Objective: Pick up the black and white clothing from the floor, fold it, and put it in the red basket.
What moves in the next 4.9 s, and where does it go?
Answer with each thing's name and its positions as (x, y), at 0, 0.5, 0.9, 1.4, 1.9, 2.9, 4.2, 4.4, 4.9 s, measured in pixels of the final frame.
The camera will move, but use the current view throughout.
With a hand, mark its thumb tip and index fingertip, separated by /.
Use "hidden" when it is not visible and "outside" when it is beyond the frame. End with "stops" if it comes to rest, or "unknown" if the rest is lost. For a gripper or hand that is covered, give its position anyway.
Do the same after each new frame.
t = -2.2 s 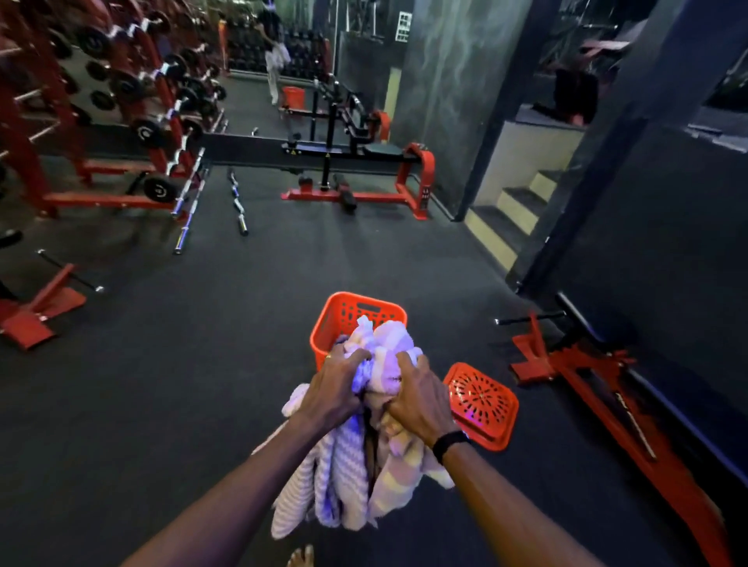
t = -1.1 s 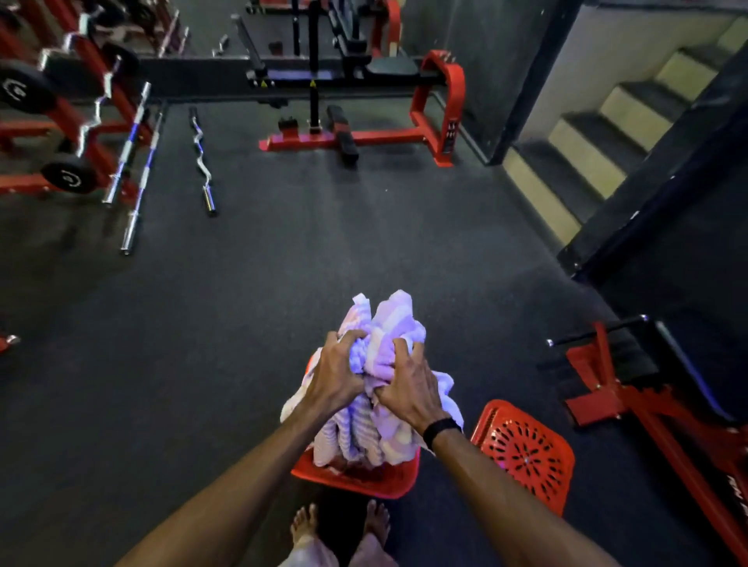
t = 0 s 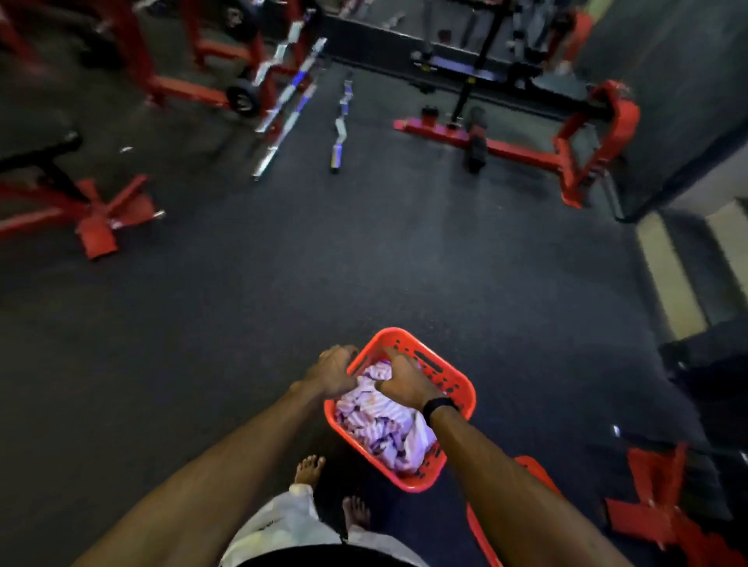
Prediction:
left hand: (357, 386)/(354, 358) (77, 561)/(42, 535) outside outside unknown
right hand: (378, 386)/(384, 358) (113, 537)/(109, 467) outside outside unknown

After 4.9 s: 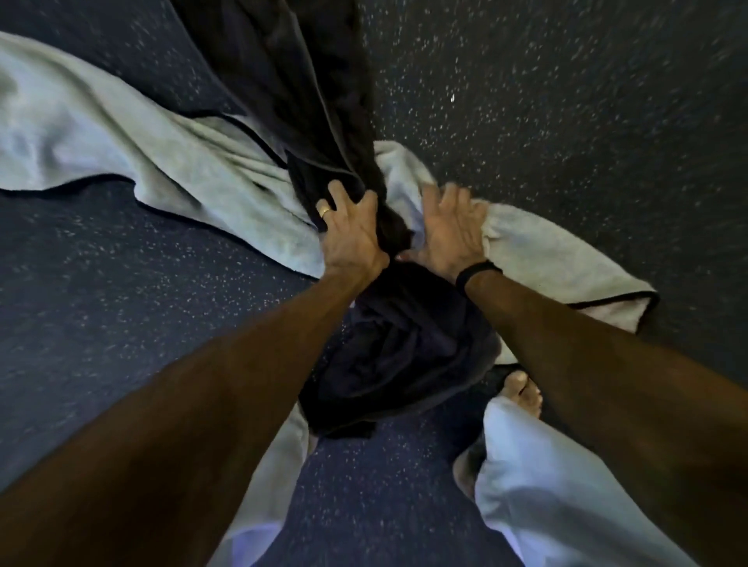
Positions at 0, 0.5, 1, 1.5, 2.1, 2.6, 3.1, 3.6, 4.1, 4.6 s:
black and white clothing bundle: (380, 222) (290, 387) hidden hidden hidden hidden outside outside outside outside
left hand: (376, 262)/(369, 220) (183, 510)/(132, 530) unknown
right hand: (403, 259)/(427, 204) (386, 512)/(418, 348) unknown

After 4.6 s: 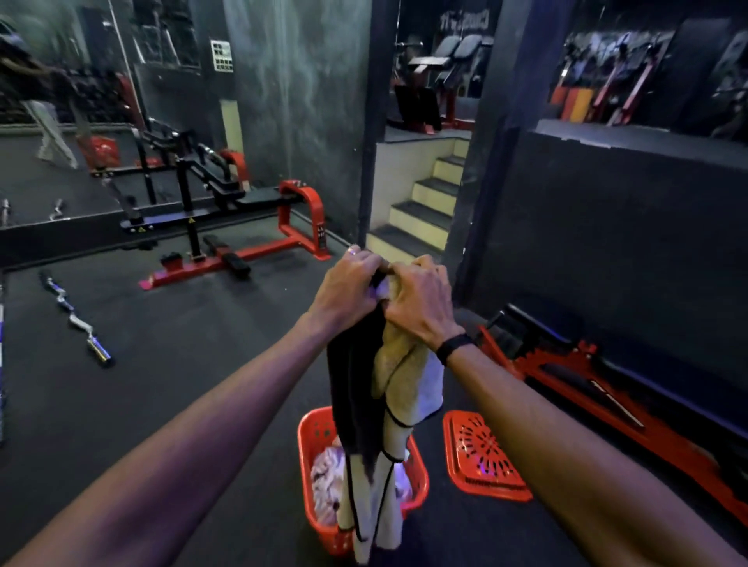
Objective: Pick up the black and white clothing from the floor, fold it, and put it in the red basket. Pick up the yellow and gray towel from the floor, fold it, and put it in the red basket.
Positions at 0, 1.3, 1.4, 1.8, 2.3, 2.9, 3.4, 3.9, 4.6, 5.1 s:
black and white clothing bundle: (378, 397) (376, 431) (376, 431) (376, 431) hidden hidden hidden hidden hidden hidden
left hand: (368, 282)/(380, 274) (371, 373)/(371, 374) (376, 374)/(375, 377) (467, 423)/(466, 409) outside unknown
right hand: (385, 292)/(388, 276) (377, 376)/(376, 370) (384, 379)/(379, 373) (490, 434)/(500, 428) outside unknown

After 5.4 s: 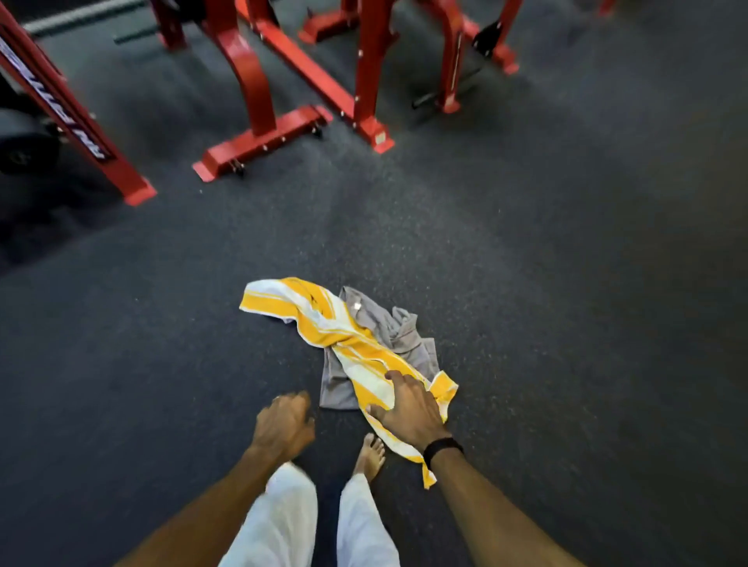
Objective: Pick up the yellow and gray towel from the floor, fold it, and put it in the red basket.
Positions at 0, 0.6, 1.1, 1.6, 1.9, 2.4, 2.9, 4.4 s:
yellow striped and gray towel bundle: (365, 348) (365, 348) (371, 366) (362, 358) (372, 377) (457, 433) outside hidden
left hand: (310, 419)/(304, 405) (341, 401)/(326, 369) (365, 395)/(351, 384) (364, 367)/(359, 359) (371, 351)/(366, 346) (481, 437)/(467, 420) outside unknown
right hand: (368, 406)/(387, 374) (349, 388)/(365, 355) (368, 386)/(366, 367) (376, 367)/(382, 354) (397, 358)/(410, 345) (500, 444)/(523, 437) outside unknown

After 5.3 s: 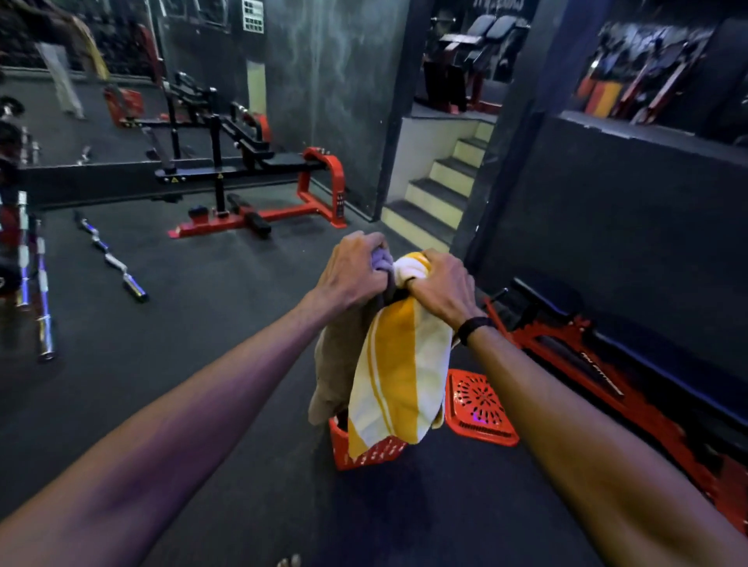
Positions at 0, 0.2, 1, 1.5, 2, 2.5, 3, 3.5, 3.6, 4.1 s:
yellow striped and gray towel bundle: (380, 357) (385, 314) (403, 306) (402, 321) (386, 356) (379, 359) (379, 382) (374, 399) (374, 399) (378, 393)
left hand: (375, 270)/(384, 263) (388, 238)/(395, 235) (403, 272)/(405, 272) (400, 313)/(399, 307) (386, 374)/(380, 360) (381, 376)/(371, 353) (384, 406)/(379, 371) (379, 423)/(375, 392) (379, 422)/(375, 390) (376, 378)/(367, 360)
right hand: (408, 277)/(413, 265) (412, 245)/(419, 241) (411, 284)/(414, 276) (404, 318)/(409, 311) (382, 378)/(387, 368) (373, 377)/(389, 360) (372, 406)/(388, 379) (370, 419)/(382, 396) (368, 423)/(382, 397) (375, 386)/(388, 370)

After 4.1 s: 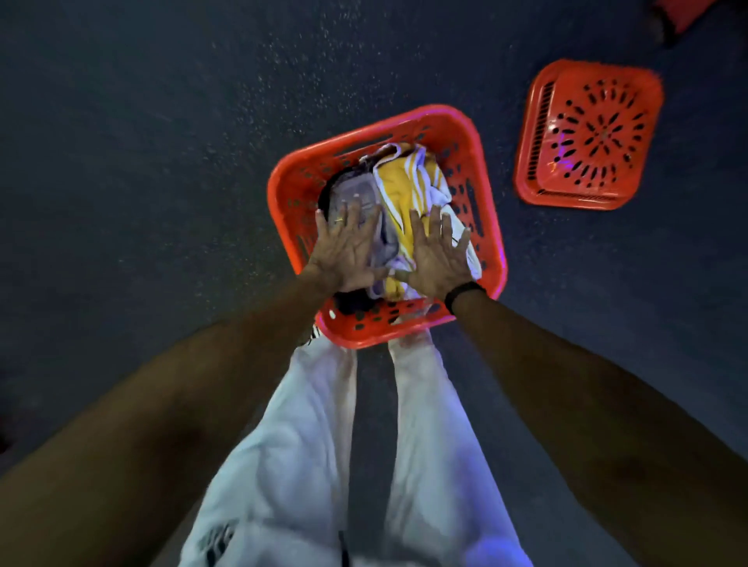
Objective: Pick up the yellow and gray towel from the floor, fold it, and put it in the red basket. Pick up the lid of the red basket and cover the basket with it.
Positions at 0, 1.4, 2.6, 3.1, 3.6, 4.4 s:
red perforated basket lid: (591, 134) (591, 134) (591, 134) (578, 144) (669, 129) (517, 245)
left hand: (393, 273)/(369, 205) outside (643, 131)/(604, 116) unknown
right hand: (392, 273)/(420, 214) outside (695, 111)/(695, 108) (625, 138)/(651, 124) (746, 107)/outside (614, 212)/(607, 135)

